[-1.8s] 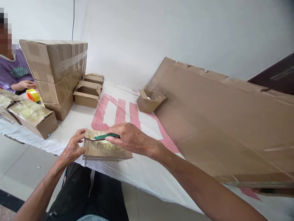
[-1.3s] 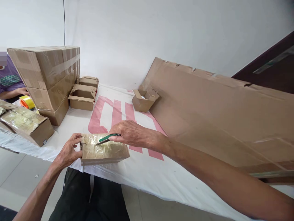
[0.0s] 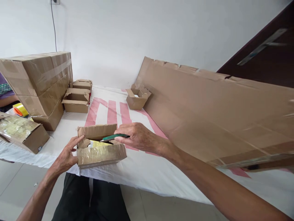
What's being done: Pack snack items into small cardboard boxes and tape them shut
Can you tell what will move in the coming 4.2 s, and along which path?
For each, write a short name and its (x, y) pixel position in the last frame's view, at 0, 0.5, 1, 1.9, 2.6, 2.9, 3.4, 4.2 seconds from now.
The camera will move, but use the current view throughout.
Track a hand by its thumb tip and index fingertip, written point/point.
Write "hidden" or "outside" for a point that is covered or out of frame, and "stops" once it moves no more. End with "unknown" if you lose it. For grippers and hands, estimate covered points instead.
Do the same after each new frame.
green utility knife: (114, 136) (134, 150) (143, 158) stops
left hand: (83, 155)/(86, 136) (82, 153)/(85, 133) (85, 153)/(84, 131) (77, 141)/(74, 132) (82, 147)/(80, 136) (83, 144)/(81, 133) stops
right hand: (117, 135)/(117, 140) (136, 152)/(134, 147) (110, 158)/(108, 159) (116, 144)/(115, 135) (125, 140)/(122, 131) (126, 141)/(124, 134) (131, 122)/(124, 124) (129, 126)/(122, 137)

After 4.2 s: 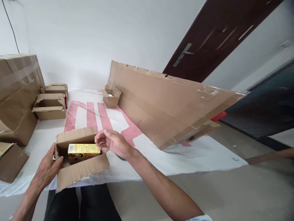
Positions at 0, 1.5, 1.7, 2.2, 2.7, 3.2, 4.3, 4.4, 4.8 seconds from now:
yellow snack box: (84, 152) (72, 138) (66, 141) (52, 113) (50, 114) (50, 115) (58, 117) (59, 119) (60, 123)
left hand: (62, 155)/(57, 142) (48, 130)/(46, 112) (56, 137)/(57, 124) (45, 119)/(42, 119) (41, 122)/(39, 122) (43, 122)/(40, 123) (55, 131)/(54, 129) (56, 132)/(54, 130) (58, 134)/(54, 132)
right hand: (101, 129)/(97, 140) (79, 126)/(75, 124) (72, 122)/(68, 118) (69, 111)/(73, 119) (75, 114)/(77, 122) (70, 120)/(73, 124) (63, 121)/(69, 125) (63, 122)/(69, 126) (63, 124)/(69, 128)

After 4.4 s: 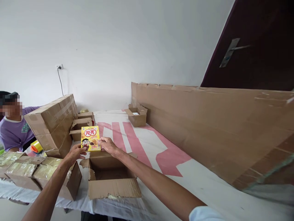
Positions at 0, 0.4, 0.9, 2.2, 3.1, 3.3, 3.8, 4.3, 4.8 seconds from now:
yellow snack box: (91, 138) (92, 142) (90, 134) (84, 131) (86, 137) (86, 137) (87, 134) (88, 134) (90, 130)
left hand: (89, 149)/(87, 147) (90, 151)/(87, 150) (88, 146)/(87, 143) (82, 136)/(80, 133) (80, 138)/(83, 134) (81, 137)/(83, 134) (84, 132)/(85, 131) (85, 132)/(85, 130) (87, 128)/(86, 126)
right hand: (94, 141)/(99, 144) (94, 143)/(99, 147) (97, 139)/(101, 143) (108, 140)/(108, 144) (145, 147)/(144, 156) (146, 147)/(145, 156) (146, 147)/(145, 156) (147, 147)/(145, 155) (148, 145)/(146, 154)

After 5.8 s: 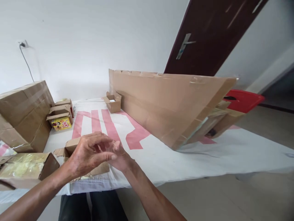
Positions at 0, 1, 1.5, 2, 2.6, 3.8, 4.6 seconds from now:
small taped cardboard box: (80, 157) (80, 157) (80, 157) (80, 157) (87, 162) (61, 130) (62, 126)
left hand: (121, 154)/(117, 146) (90, 161)/(91, 164) outside outside (60, 184)/(64, 176) (51, 134)/(53, 134) (58, 130)/(56, 130)
right hand: (119, 141)/(94, 141) (87, 154)/(75, 147) (117, 130)/(113, 132) (106, 139)/(107, 136) (104, 151)/(103, 142) (114, 146)/(114, 143) (116, 148)/(115, 146)

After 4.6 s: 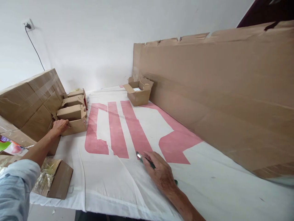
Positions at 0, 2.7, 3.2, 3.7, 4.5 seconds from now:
right hand: (144, 157)/(141, 154) (165, 188)/(160, 183) (125, 204)/(120, 191) outside outside

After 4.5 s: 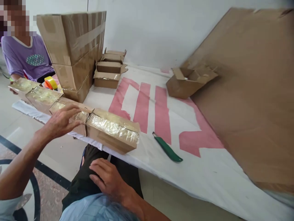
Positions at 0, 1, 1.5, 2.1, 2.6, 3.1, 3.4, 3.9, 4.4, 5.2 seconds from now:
green utility knife: (167, 149) (167, 149) (167, 149) (184, 132) (146, 123) (154, 126) (211, 133) (183, 149) (190, 152) (207, 159)
small taped cardboard box: (113, 131) (137, 137) (142, 141) (141, 136) (141, 137) (140, 137) (142, 135) (147, 137) (143, 135) (145, 139)
green and clear snack bag: hidden hidden hidden hidden hidden hidden hidden (140, 134) (130, 133) (181, 115)
left hand: (84, 122)/(84, 114) (108, 125)/(113, 121) (113, 131)/(110, 128) (115, 131)/(115, 128) (116, 134)/(120, 126) (115, 132)/(118, 123) (117, 132)/(119, 123) (120, 145)/(122, 110) (118, 144)/(121, 111) (116, 144)/(120, 112)
right hand: (90, 177)/(88, 174) (147, 151)/(151, 128) (166, 152)/(165, 142) (186, 132)/(180, 136) (150, 124)/(147, 129) (158, 124)/(168, 132) (212, 133)/(203, 135) (189, 146)/(186, 142) (140, 137)/(139, 133) (205, 91)/(199, 102)

